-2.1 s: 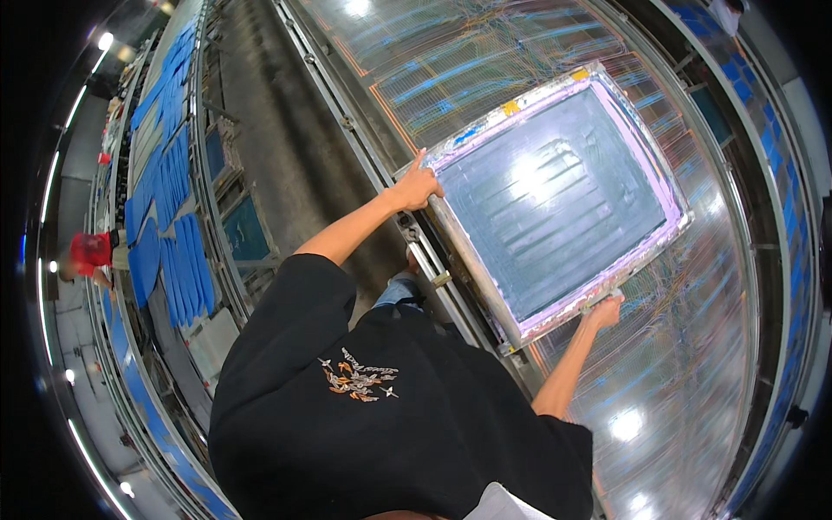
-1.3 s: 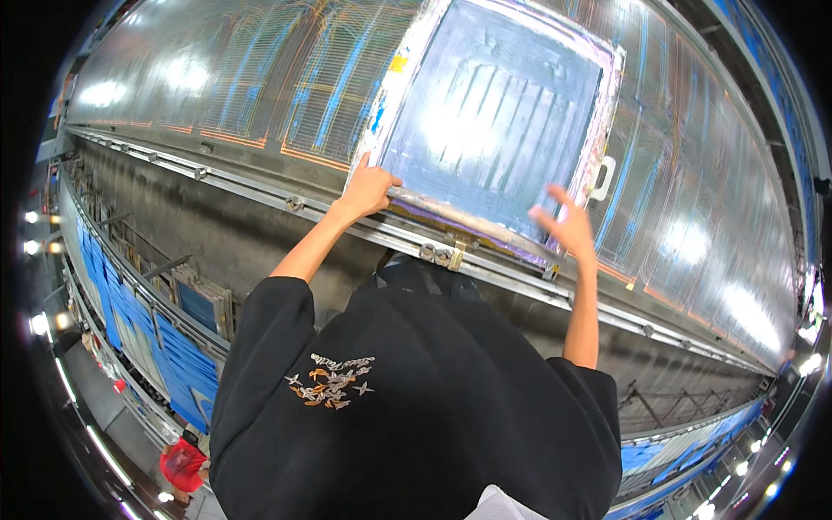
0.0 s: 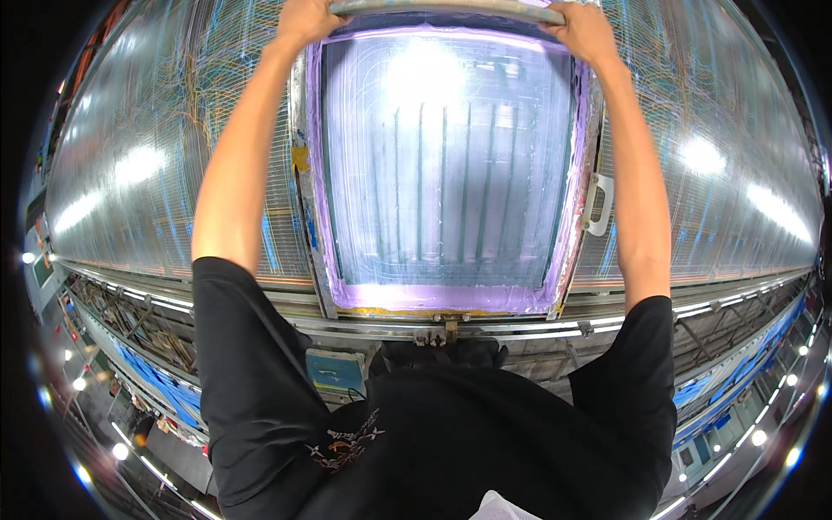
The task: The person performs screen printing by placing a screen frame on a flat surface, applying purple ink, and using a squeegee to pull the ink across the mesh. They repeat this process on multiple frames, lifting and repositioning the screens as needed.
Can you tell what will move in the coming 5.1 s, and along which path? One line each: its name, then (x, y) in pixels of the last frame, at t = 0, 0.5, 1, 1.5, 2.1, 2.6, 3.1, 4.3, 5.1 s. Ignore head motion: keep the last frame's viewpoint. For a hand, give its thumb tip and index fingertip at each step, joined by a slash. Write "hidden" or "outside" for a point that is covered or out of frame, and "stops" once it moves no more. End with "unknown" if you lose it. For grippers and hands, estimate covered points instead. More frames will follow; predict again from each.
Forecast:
screen printing frame with purple ink: (445, 169) (445, 169) (427, 171) (446, 160) (433, 165) (424, 177) (416, 181) stops
long wooden squeegee: (445, 8) (441, 255) (446, 286) (455, 301) (432, 314) (421, 315) (418, 314) (428, 21) (421, 295)
left hand: (347, 21)/(346, 5) (350, 260)/(360, 234) (357, 290)/(366, 275) (366, 303)/(377, 279) (326, 311)/(337, 288) (325, 307)/(339, 288) (316, 307)/(326, 296) (301, 27)/(311, 5) (322, 301)/(331, 286)
right hand: (547, 30)/(551, 19) (536, 268)/(528, 246) (571, 226)/(582, 207) (613, 151)/(613, 163) (616, 154)/(608, 165) (607, 162)/(612, 165) (509, 330)/(512, 313) (552, 46)/(549, 25) (558, 255)/(567, 233)

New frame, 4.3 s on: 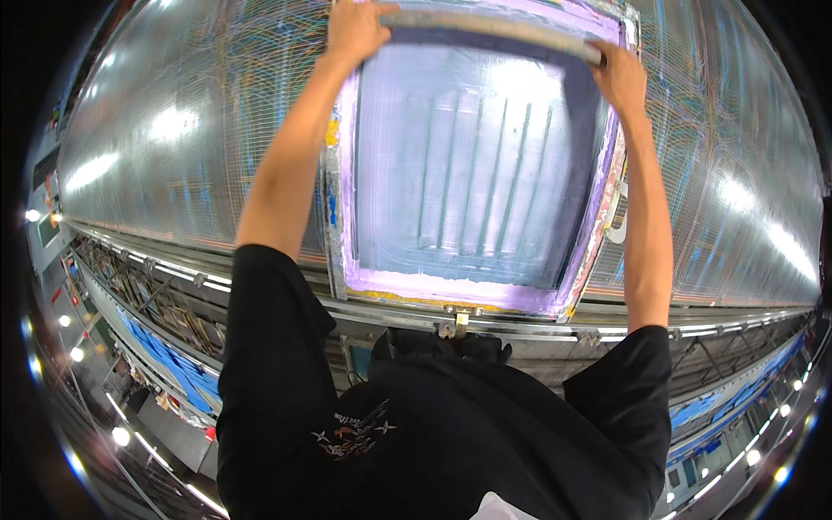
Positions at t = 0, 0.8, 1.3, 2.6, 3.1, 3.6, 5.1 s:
screen printing frame with purple ink: (471, 162) (471, 162) (490, 137) (355, 111) (356, 103) stops
long wooden squeegee: (487, 32) (466, 275) (473, 291) (314, 263) (290, 274) (289, 206) (306, 261)
left hand: (379, 26)/(388, 8) (372, 273)/(382, 260) (369, 290)/(383, 271) (244, 261)/(247, 248) (233, 269)/(240, 256) (230, 217)/(232, 193) (243, 254)/(250, 242)
right hand: (588, 59)/(585, 42) (592, 242)/(600, 224) (664, 167)/(645, 177) (460, 144)/(479, 140) (363, 295)/(359, 285) (358, 222)/(350, 200) (385, 204)/(421, 185)

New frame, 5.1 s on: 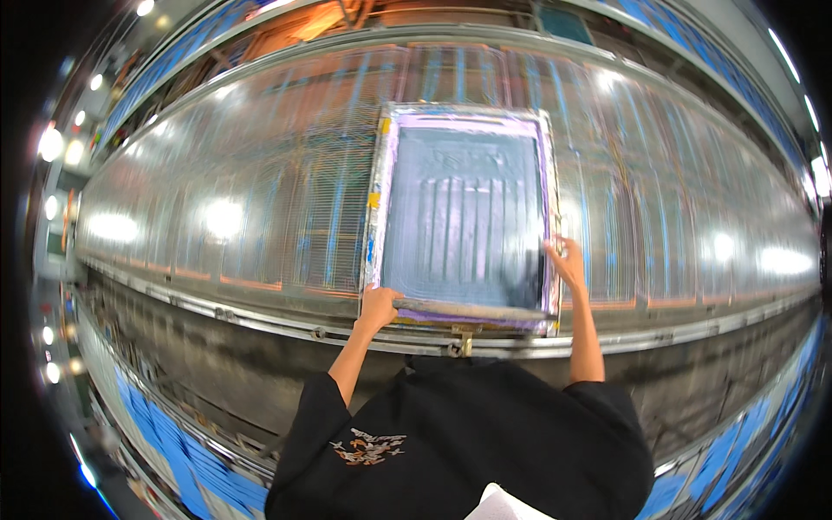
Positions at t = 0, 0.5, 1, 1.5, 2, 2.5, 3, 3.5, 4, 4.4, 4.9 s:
screen printing frame with purple ink: (464, 214) (478, 218) (483, 213) (467, 224) (435, 194) (416, 201) (397, 197) (389, 211) (386, 214) (378, 201) (378, 201)
long wooden squeegee: (465, 312) (474, 317) (462, 323) (395, 324) (390, 306) (382, 283) (372, 295) (372, 294) (371, 294) (373, 282) (349, 289)
left hand: (394, 306)/(404, 296) (406, 321)/(413, 302) (384, 324)/(399, 302) (332, 309)/(348, 291) (323, 298)/(335, 284) (314, 280)/(325, 271) (295, 287)/(312, 277) (295, 285)/(309, 273) (295, 284)/(306, 273) (301, 276)/(308, 267) (292, 285)/(304, 276)
right hand: (551, 252)/(561, 246) (580, 209)/(584, 219) (590, 200)/(588, 214) (590, 226)/(592, 242) (548, 175)/(548, 193) (518, 175)/(517, 189) (514, 176)/(512, 192) (498, 174)/(496, 189) (489, 178)/(487, 190) (472, 183)/(485, 179) (427, 302)/(417, 287)

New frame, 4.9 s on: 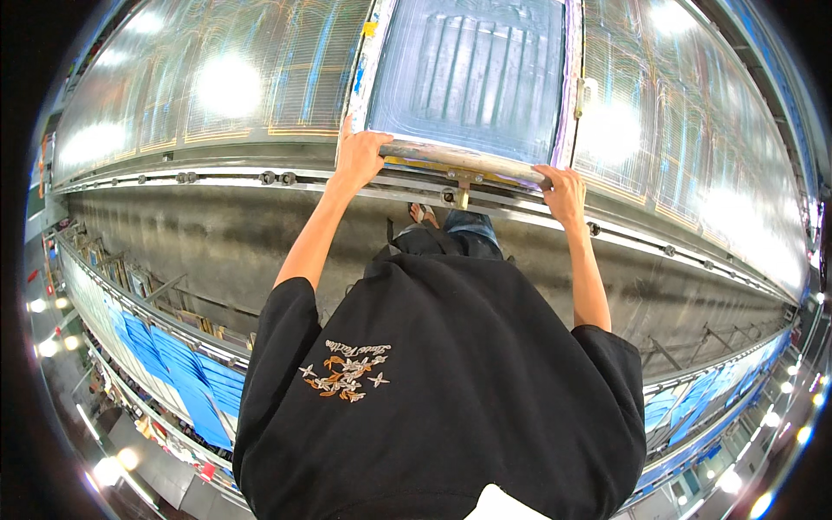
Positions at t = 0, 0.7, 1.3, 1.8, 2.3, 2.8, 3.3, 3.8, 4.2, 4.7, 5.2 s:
screen printing frame with purple ink: (474, 68) (474, 68) (474, 68) (474, 68) (474, 68) (474, 68) (468, 77) (481, 70) (482, 56) (482, 69) (500, 53)
long wooden squeegee: (458, 160) (467, 85) (483, 4) (455, 160) (462, 137) (462, 68) outside outside (469, 77) (480, 191) (318, 28)
left hand: (373, 152)/(390, 140) (391, 73)/(406, 47) outside (376, 144)/(391, 126) (458, 146)/(457, 128) (466, 55)/(462, 47) outside outside (441, 62)/(459, 51) (415, 192)/(436, 167) (290, 85)/(301, 93)
right hand: (545, 184)/(538, 168) (554, 95)/(542, 72) (552, 10)/(550, 2) (541, 171)/(531, 154) (479, 125)/(484, 122) (558, 57)/(567, 52) (589, 78)/(585, 87) (610, 61)/(609, 71) (611, 45)/(616, 60) (611, 38)/(615, 54) (616, 35)/(621, 52)

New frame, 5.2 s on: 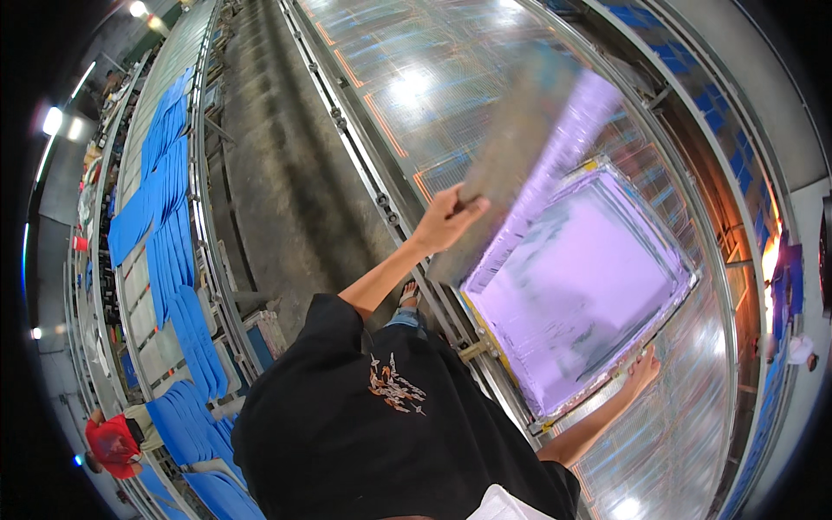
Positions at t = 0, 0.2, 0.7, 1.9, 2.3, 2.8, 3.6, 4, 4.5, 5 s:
screen printing frame with purple ink: (578, 292) (580, 292) (569, 295) (510, 151) (525, 151) (495, 141) (494, 144) (503, 184) (565, 296) (545, 295)
long wooden squeegee: (523, 175) (433, 163) (369, 163) (373, 210) (373, 210) hidden hidden hidden (354, 165) (353, 170)
left hand: (484, 203)/(478, 209) (404, 147)/(422, 173) (341, 151)/(348, 174) (484, 165)/(565, 105) (478, 157)/(542, 97) (490, 187)/(526, 110) (467, 178)/(487, 91) (530, 115)/(568, 138) (335, 170)/(330, 182) (340, 171)/(344, 190)
right hand: (655, 345)/(646, 357) (661, 347)/(652, 356) (682, 339)/(673, 349) (631, 19)/(621, 35) (718, 85)/(670, 70) (538, 201)/(521, 194) (517, 217)/(503, 210) (604, 279)/(592, 253) (660, 358)/(651, 351) (619, 369)/(607, 377)

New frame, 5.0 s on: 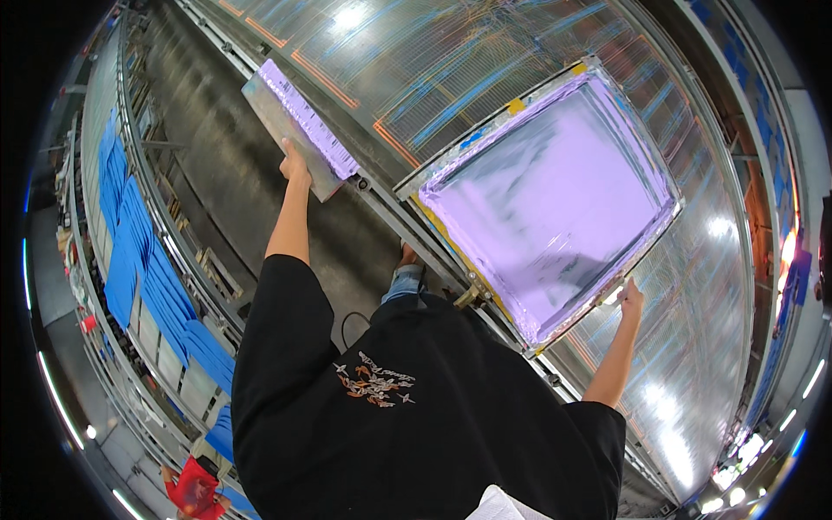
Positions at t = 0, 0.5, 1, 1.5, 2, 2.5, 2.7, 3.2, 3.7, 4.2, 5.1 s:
screen printing frame with purple ink: (549, 205) (551, 200) (507, 136) (503, 146) (502, 136) (502, 136) (502, 136) (502, 136) (501, 131) (512, 122) (512, 81)
long wooden squeegee: (299, 130) (261, 132) (270, 92) (330, 37) (548, 42) (590, 70) (567, 85) (420, 208) (429, 199) (430, 214) (408, 151)
left hand: (286, 136)/(297, 153) (245, 146)/(266, 148) (247, 107)/(271, 115) (298, 36)/(314, 54) (490, 39)/(464, 29) (556, 49)/(559, 38) (529, 58)/(541, 52) (381, 176)/(399, 164) (390, 172)/(398, 164) (378, 178)/(401, 158) (360, 111)/(375, 108)
right hand: (639, 274)/(627, 283) (642, 270)/(638, 274) (608, 211)/(603, 216) (613, 223)/(606, 228) (622, 205)/(635, 216) (610, 110)/(618, 109) (597, 128)/(602, 119) (459, 265)/(471, 242) (600, 212)/(594, 226) (619, 217)/(611, 231) (628, 186)/(620, 197)

